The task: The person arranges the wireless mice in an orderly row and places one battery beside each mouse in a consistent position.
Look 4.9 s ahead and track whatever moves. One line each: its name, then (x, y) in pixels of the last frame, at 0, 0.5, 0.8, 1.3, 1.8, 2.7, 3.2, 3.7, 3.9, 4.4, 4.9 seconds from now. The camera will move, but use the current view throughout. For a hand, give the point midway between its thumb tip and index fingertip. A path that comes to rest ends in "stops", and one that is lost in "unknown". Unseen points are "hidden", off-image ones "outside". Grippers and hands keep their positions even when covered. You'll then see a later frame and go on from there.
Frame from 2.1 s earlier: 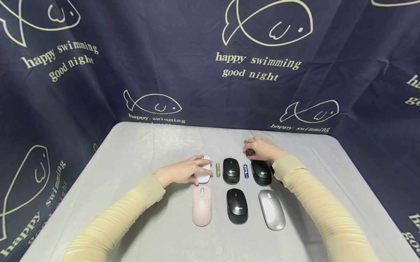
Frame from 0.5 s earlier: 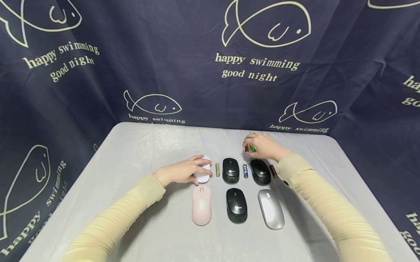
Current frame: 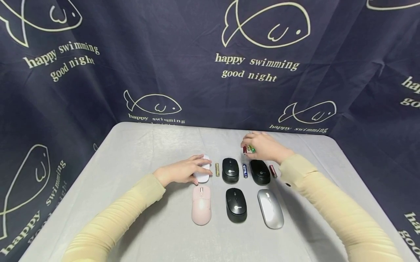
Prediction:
red battery: (245, 150) (241, 152) (239, 156) (235, 165) (231, 177) (220, 197) (218, 201) stops
right hand: (248, 151) (244, 154) (242, 158) (238, 167) (233, 179) (222, 198) (221, 203) (221, 204) (221, 205) (219, 205) (222, 194)

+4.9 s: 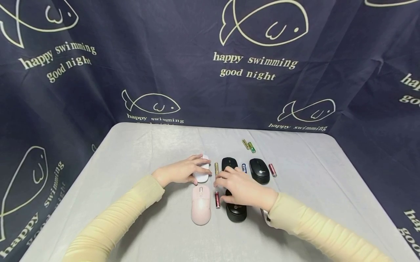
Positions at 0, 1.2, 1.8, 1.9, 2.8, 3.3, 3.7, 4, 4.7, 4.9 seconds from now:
right hand: (222, 194) (234, 164) (241, 156) (241, 155) (248, 152) (249, 149) stops

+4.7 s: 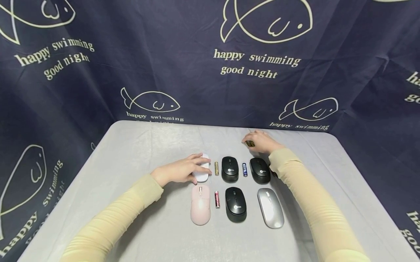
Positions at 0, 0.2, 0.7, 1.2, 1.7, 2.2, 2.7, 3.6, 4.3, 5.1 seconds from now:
gold battery: (249, 143) (249, 143) (246, 142) (248, 140) (250, 140) (253, 143) (253, 152) (253, 171) (252, 190) (250, 201)
right hand: (251, 145) (250, 145) (248, 145) (250, 142) (253, 141) (256, 144) (255, 153) (256, 171) (254, 193) (253, 204)

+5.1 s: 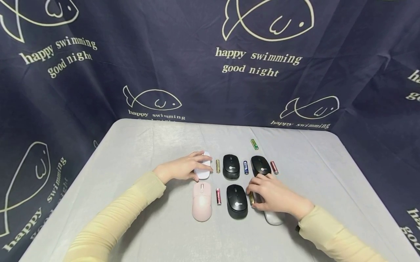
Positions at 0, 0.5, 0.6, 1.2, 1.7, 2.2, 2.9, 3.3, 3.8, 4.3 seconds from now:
right hand: (254, 201) (254, 203) (254, 203) (255, 191) (256, 176) (257, 163) (259, 146) (259, 144) (261, 144) (258, 146)

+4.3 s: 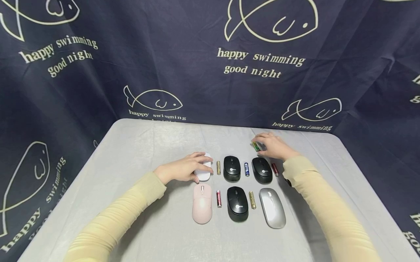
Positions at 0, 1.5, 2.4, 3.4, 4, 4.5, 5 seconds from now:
green battery: (256, 147) (257, 147) (262, 144) (271, 149) (275, 160) (279, 173) (283, 186)
right hand: (259, 148) (259, 147) (264, 145) (273, 149) (277, 160) (281, 174) (286, 187)

